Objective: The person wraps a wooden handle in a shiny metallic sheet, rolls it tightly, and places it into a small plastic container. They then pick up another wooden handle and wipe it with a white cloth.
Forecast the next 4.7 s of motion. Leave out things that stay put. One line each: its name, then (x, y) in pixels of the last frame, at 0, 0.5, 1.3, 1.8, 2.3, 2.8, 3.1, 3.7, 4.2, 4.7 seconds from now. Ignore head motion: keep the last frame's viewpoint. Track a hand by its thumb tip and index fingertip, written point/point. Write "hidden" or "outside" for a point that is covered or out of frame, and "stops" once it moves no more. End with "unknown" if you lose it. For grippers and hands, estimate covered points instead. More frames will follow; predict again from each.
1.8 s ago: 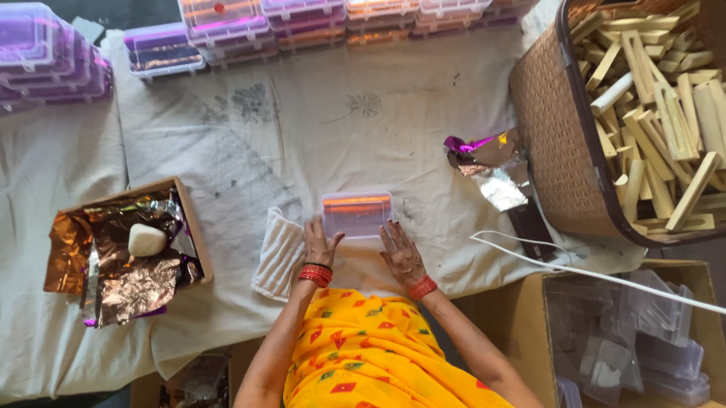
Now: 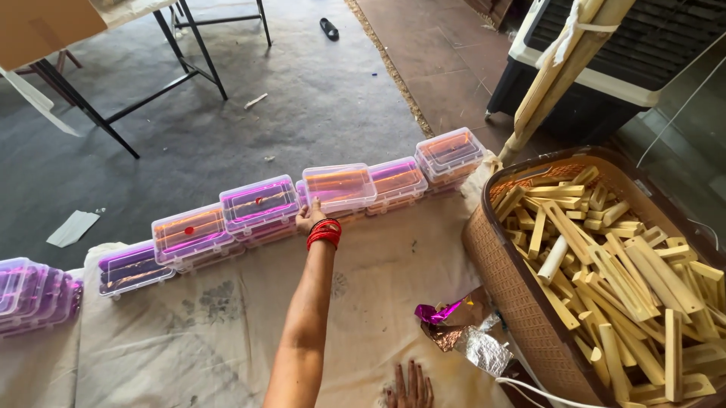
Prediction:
clear plastic box with orange foil roll: (339, 187) (336, 183) (323, 192) stops
pale wooden handle half: (569, 232) (569, 232) (569, 232) (569, 232) (569, 232) (569, 232) (569, 232) (569, 232) (543, 222) (562, 223)
left hand: (318, 198)/(307, 205) (312, 199)/(304, 214) (331, 364)/(322, 339) outside outside outside outside outside outside outside

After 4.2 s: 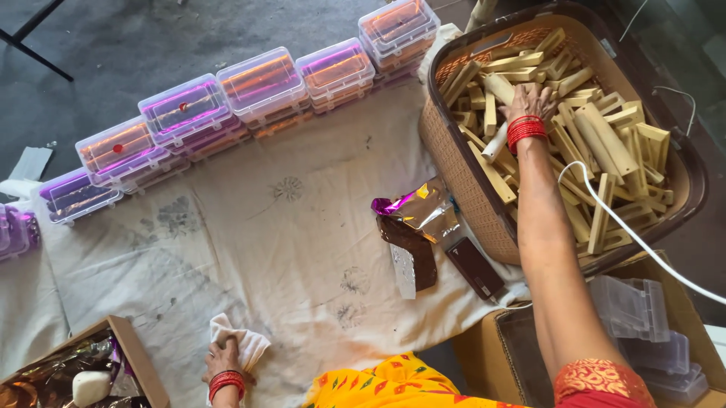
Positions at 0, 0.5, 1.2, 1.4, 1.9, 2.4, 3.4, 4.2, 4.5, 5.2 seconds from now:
white cloth: (238, 343) (237, 344) (239, 338) (220, 356) (226, 369) stops
slotted wooden handle half: hidden (515, 92) (370, 195) (320, 250) (277, 304) (271, 321) (273, 315) (273, 327) (280, 323) (286, 325)
pale wooden handle half: (505, 92) (519, 90) (375, 200) (323, 254) (279, 308) (274, 324) (276, 318) (469, 156) (521, 170) (521, 170)
rounded wooden handle half with small holes: (608, 138) (608, 138) (608, 138) (608, 138) (608, 138) (608, 138) (608, 138) (608, 138) (602, 131) (617, 113)
left hand: (254, 385)/(233, 339) (253, 385)/(233, 341) (250, 367)/(236, 330) (274, 319)/(264, 302) (262, 296)/(282, 270) (254, 320)/(265, 288) (255, 316)/(268, 287) (261, 318)/(267, 300) (265, 314)/(272, 298) (270, 316)/(278, 298)
right hand: (500, 108)/(522, 81) (514, 94)/(517, 91) (390, 197)/(373, 186) (338, 251)/(323, 235) (298, 317)/(287, 291) (297, 331)/(284, 305) (295, 327)/(287, 301) (469, 169)/(478, 155) (560, 132)/(571, 125) (620, 148)/(644, 137)

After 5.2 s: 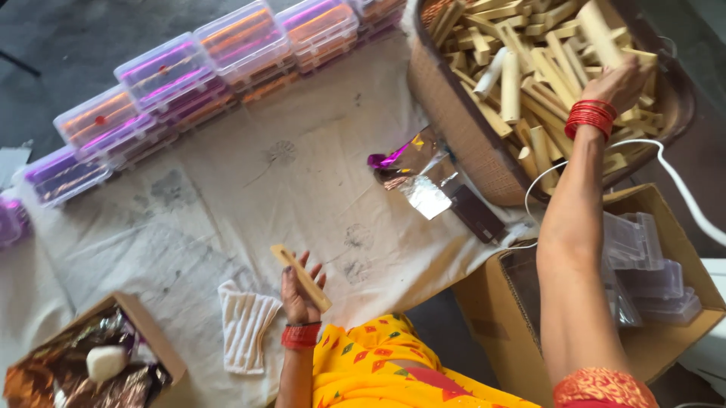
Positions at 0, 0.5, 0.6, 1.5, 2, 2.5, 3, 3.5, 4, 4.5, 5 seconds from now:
white cloth: (246, 326) (246, 326) (246, 326) (246, 326) (246, 326) (246, 326) (254, 311) (277, 298) (305, 323) (307, 337) (338, 314)
slotted wooden handle half: (302, 278) (288, 272) (283, 282) (283, 286) (284, 284) (304, 288) (257, 313) (243, 322) (285, 281) (278, 284) (286, 281)
rounded wooden handle half with small holes: (600, 36) (290, 264) (285, 281) (271, 297) (273, 297) (296, 300) (249, 320) (229, 333) (274, 291) (265, 296) (283, 286)
left hand: (286, 269)/(290, 255) (281, 273)/(276, 252) (277, 280)/(270, 258) (273, 285)/(267, 265) (277, 287)/(269, 265) (308, 310)/(286, 286) (243, 310)/(246, 304) (218, 325)/(223, 312) (259, 276)/(280, 267) (256, 279)/(264, 266) (276, 271)/(276, 270)
right hand: (606, 70)/(628, 54) (334, 262)/(321, 253) (326, 279)/(314, 269) (321, 296)/(300, 280) (322, 299)/(302, 282) (328, 302)/(313, 291) (303, 326)/(281, 312) (290, 283)/(289, 289) (323, 308)/(320, 286) (311, 306)/(308, 288) (356, 308)/(351, 294)

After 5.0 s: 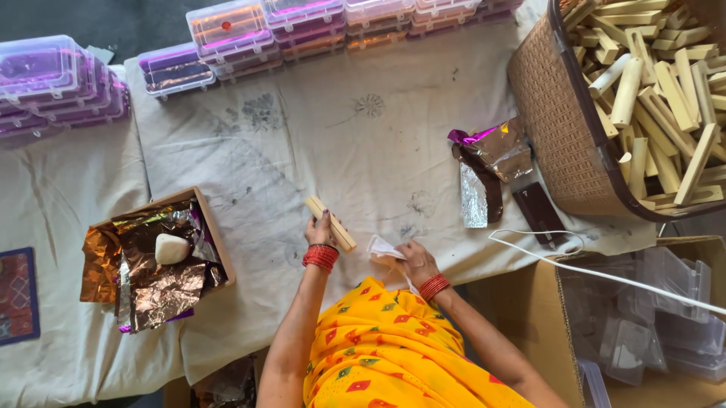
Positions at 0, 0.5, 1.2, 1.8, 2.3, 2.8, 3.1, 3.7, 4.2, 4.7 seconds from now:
white cloth: (386, 256) (363, 224) (322, 229) (318, 231) (331, 199) (346, 160) (323, 228) (325, 219) (329, 216) (346, 181)
slotted wooden handle half: (329, 223) hidden hidden hidden hidden (304, 207) stops
rounded wooden handle half with small holes: (332, 222) (338, 206) (329, 199) (329, 200) (343, 208) (365, 221) (322, 195) (324, 189) (326, 186) hidden
left hand: (325, 210)/(323, 210) (322, 193)/(334, 177) (315, 195)/(327, 176) (311, 197)/(326, 176) (326, 203)/(342, 183) (343, 206)/(355, 186) (292, 199)/(308, 173) (294, 194)/(311, 170) (297, 194)/(319, 170) (317, 197)/(340, 173)
right hand: (397, 260)/(396, 247) (380, 245)/(376, 226) (343, 252)/(330, 223) (337, 247)/(326, 221) (347, 223)/(340, 194) (360, 190)/(359, 159) (340, 251)/(333, 220) (346, 241)/(338, 206) (346, 242)/(341, 204) (356, 209)/(362, 172)

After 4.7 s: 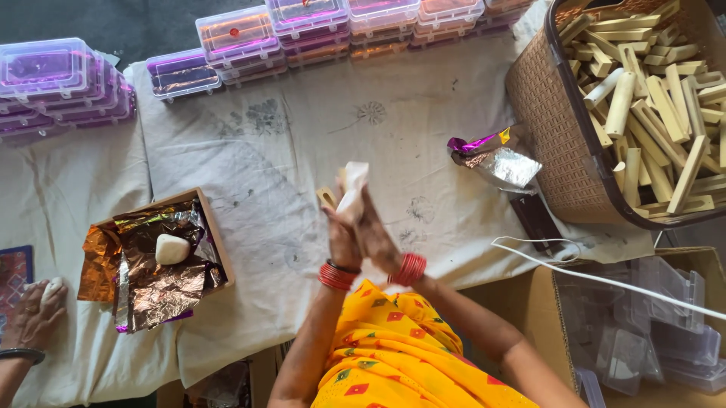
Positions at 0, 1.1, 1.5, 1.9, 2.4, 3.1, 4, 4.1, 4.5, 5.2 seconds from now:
white cloth: (353, 190) (362, 161) (337, 204) (354, 183) (359, 167) (356, 190) (340, 196) (330, 223) (368, 155) (364, 164)
rounded wooden handle half with small holes: hidden (377, 229) (344, 200) (359, 221) (366, 232) (362, 233) (344, 208) (330, 193) (369, 226) (361, 219)
left hand: (324, 207)/(346, 183) (343, 213)/(366, 191) (309, 206)/(333, 178) (331, 209)/(339, 181) (364, 214)/(356, 185) (346, 208)/(355, 192) (306, 209)/(342, 183) (292, 203)/(327, 174) (333, 214)/(366, 186) (322, 204)/(360, 178)
right hand: (362, 218)/(368, 183) (367, 197)/(373, 161) (352, 230)/(348, 198) (368, 210)/(370, 180) (371, 194)/(375, 166) (368, 214)/(366, 185) (352, 221)/(360, 187) (345, 237)/(348, 202) (374, 179)/(384, 150) (372, 189)/(382, 158)

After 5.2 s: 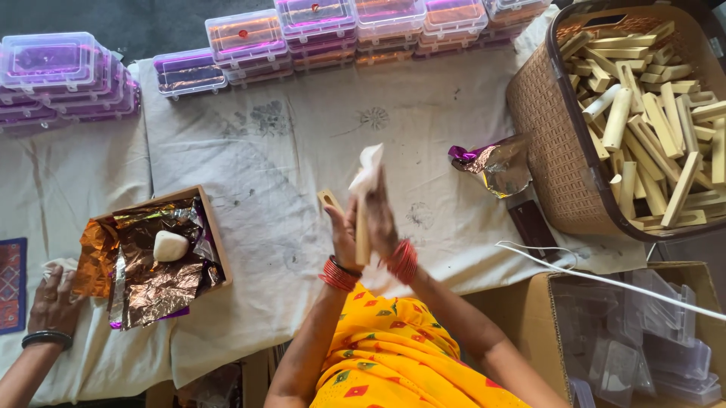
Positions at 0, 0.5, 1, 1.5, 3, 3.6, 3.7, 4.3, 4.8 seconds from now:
white cloth: (368, 170) (381, 161) (363, 188) (338, 223) (363, 178) (353, 189) (373, 161) (365, 189) (380, 177)
rounded wooden handle half with small holes: (363, 224) (375, 237) (356, 216) (338, 195) (371, 237) (372, 235) (373, 234) (346, 216) (330, 226)
left hand: (325, 209)/(362, 185) (337, 219)/(372, 192) (329, 208)/(362, 186) (303, 199)/(329, 165) (332, 215)/(367, 194) (324, 207)/(358, 181) (334, 214)/(371, 189) (323, 198)/(334, 169) (321, 216)/(313, 193)
right hand: (375, 195)/(385, 165) (385, 181)/(395, 154) (368, 218)/(376, 186) (349, 245)/(350, 209) (372, 203)/(376, 172) (360, 212)/(369, 180) (379, 184)/(387, 156) (367, 215)/(364, 205) (405, 171)/(408, 170)

